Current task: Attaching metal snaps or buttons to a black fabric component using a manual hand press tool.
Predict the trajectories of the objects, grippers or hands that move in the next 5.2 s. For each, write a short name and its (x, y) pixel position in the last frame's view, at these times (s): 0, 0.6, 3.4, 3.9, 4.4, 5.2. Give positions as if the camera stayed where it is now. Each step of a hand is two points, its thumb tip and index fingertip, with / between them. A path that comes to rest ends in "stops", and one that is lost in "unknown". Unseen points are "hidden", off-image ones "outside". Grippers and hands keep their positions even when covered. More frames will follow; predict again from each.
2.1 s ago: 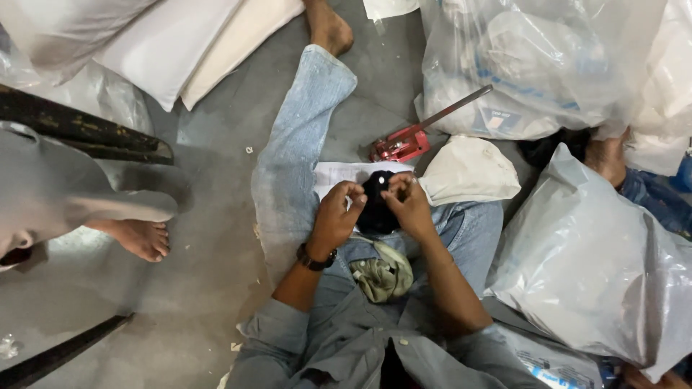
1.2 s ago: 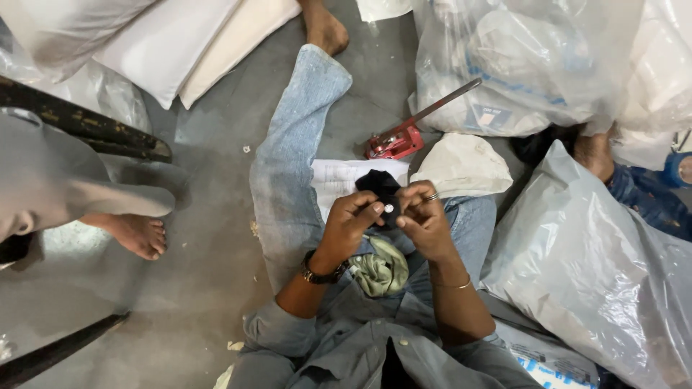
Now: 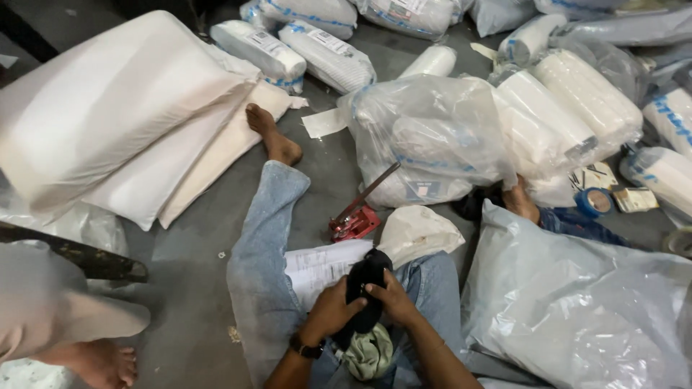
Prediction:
black fabric piece with snaps: (365, 290) (350, 291) (360, 281) (359, 284) (359, 284) (332, 290)
left hand: (365, 300)/(354, 283) (341, 278)/(343, 275) (351, 287)/(346, 288) (349, 290)/(344, 291) (351, 292)/(345, 294) (319, 270)/(329, 269)

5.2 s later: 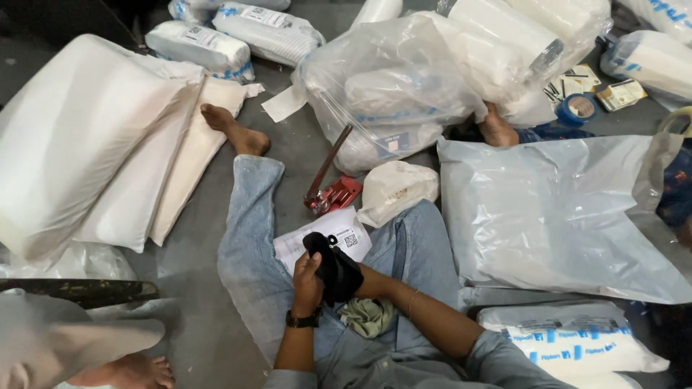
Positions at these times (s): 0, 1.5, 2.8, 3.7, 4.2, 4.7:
black fabric piece with snaps: (336, 268) (347, 238) (343, 238) (346, 238) (336, 243) (344, 247)
left hand: (316, 252)/(326, 249) (346, 267)/(343, 262) (345, 253)/(339, 252) (326, 246)/(330, 248) (344, 255)/(341, 266) (346, 260)/(345, 260)
right hand: (341, 291)/(334, 278) (351, 254)/(342, 246) (349, 278)/(348, 276) (348, 273)/(347, 273) (355, 254)/(349, 246) (359, 260)/(358, 259)

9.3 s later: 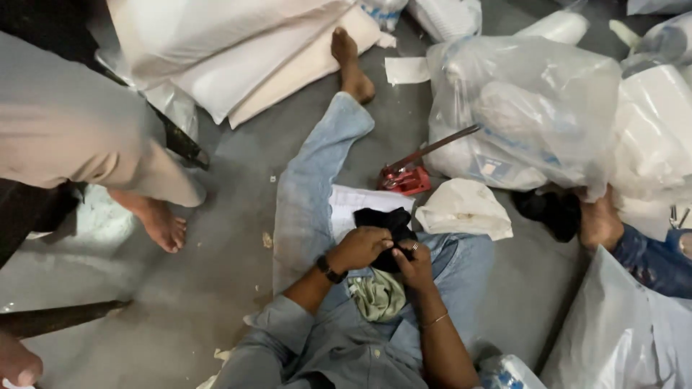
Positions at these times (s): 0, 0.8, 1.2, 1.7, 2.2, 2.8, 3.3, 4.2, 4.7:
black fabric piece with snaps: (386, 231) (386, 218) (383, 217) (382, 213) (382, 214) (380, 213) (378, 219) (382, 221) (375, 221)
left hand: (389, 243)/(386, 242) (383, 195)/(382, 191) (380, 192)/(378, 189) (377, 185)/(374, 180) (377, 185)/(378, 178) (381, 185)/(383, 178) (382, 195)/(382, 193) (376, 193)/(381, 187) (375, 190)/(378, 187)
right hand: (394, 250)/(398, 248) (392, 198)/(394, 195) (389, 193)/(395, 191) (392, 189)/(397, 194) (392, 191)/(394, 198) (396, 190)/(401, 197) (397, 192)/(404, 196) (406, 188)/(416, 181) (421, 105)/(427, 102)

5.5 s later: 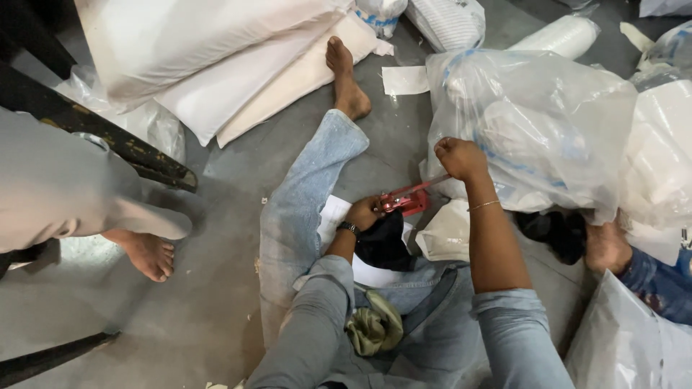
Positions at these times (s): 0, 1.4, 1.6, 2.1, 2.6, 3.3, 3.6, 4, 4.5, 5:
red hand press with lever: (404, 201) (396, 202) (390, 201) (380, 208) (380, 215) (384, 214) (378, 215) (405, 213) (399, 208) (399, 208)
left hand: (383, 211)/(384, 205) (429, 197)/(417, 190) (429, 193)/(426, 191) (425, 195)/(421, 198) (424, 201)/(420, 204) (424, 200)/(420, 203) (423, 199)/(420, 203) (438, 195)/(429, 189) (382, 238)/(373, 222) (376, 244)/(369, 230)
right hand: (437, 147)/(438, 148) (434, 175)/(435, 176) (435, 169)/(434, 168) (522, 129)/(525, 117) (534, 136)/(541, 123) (615, 125)/(641, 107) (458, 163)/(466, 149) (469, 206)/(470, 207) (384, 225)/(399, 223) (383, 239)/(383, 230)

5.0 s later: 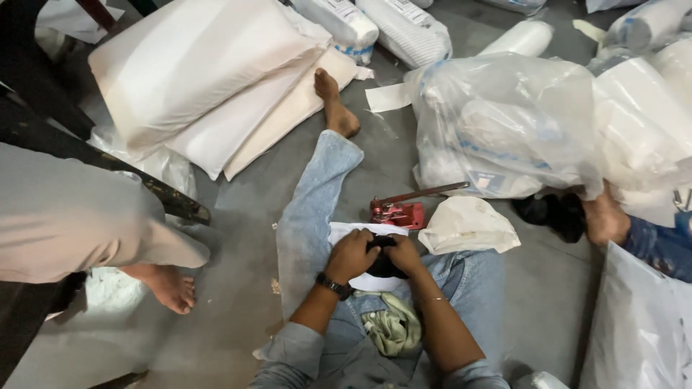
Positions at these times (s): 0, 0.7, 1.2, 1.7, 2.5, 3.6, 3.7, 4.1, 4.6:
red hand press with lever: (398, 214) (398, 214) (398, 214) (398, 214) (392, 216) (394, 208) (394, 209) (393, 202) (392, 201)
left hand: (378, 251)/(369, 239) (377, 241)/(377, 240) (377, 242)/(373, 242) (380, 248)/(374, 248) (375, 254)/(372, 250) (368, 264)/(365, 264) (369, 266)/(366, 265) (369, 265)/(365, 264) (379, 286)/(379, 287)
right hand: (385, 250)/(384, 242) (398, 248)/(398, 232) (390, 251)/(383, 232) (381, 250)/(381, 248) (391, 227)/(417, 211) (390, 237)/(387, 220) (392, 238)/(388, 220) (387, 235)/(399, 219) (390, 229)/(397, 215)

